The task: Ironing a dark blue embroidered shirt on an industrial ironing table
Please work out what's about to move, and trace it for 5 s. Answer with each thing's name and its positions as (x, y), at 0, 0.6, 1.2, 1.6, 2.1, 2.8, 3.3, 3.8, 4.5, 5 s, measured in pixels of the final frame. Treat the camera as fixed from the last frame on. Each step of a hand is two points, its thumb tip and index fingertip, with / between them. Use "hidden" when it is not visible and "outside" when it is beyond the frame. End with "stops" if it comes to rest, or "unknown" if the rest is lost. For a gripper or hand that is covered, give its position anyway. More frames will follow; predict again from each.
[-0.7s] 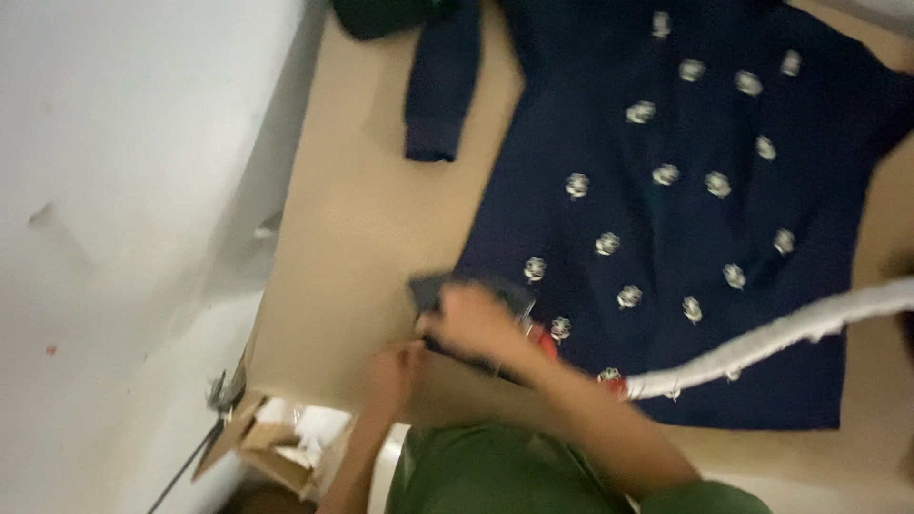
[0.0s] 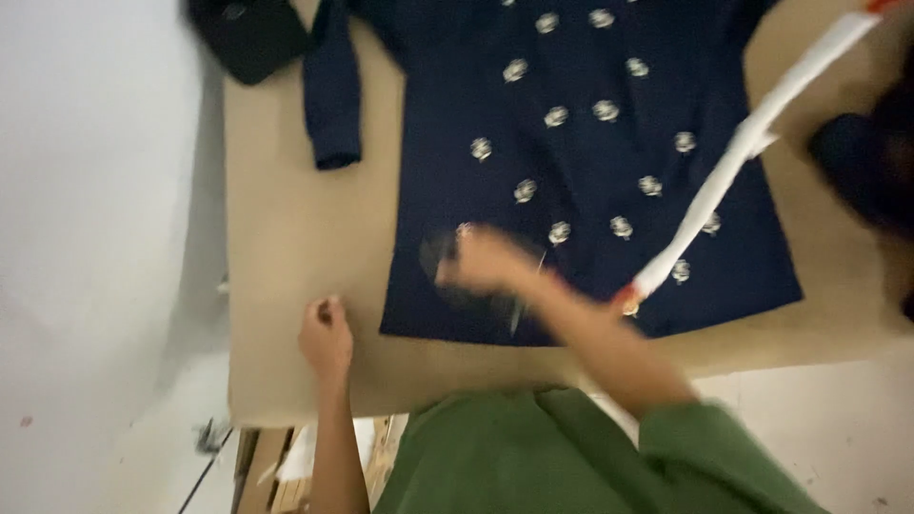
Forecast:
black steam iron with hose: (483, 274) (598, 250) (757, 246) (839, 229) (864, 208) (864, 208) (864, 208) hidden hidden hidden
dark blue shirt with white embroidered flowers: (574, 131) (574, 131) (574, 131) (574, 131) (577, 172) (555, 351) (628, 437) outside outside outside
left hand: (334, 299)/(330, 303) (391, 262)/(380, 268) (374, 270)/(369, 283) (360, 263)/(354, 278) (373, 311)/(363, 324) (480, 225)/(471, 202) (599, 329)/(594, 317) outside outside outside
right hand: (430, 275)/(459, 264) (578, 219)/(596, 231) (749, 201)/(762, 202) (827, 191)/(849, 206) (749, 265)/(757, 266) (662, 244)/(687, 199) outside outside outside outside

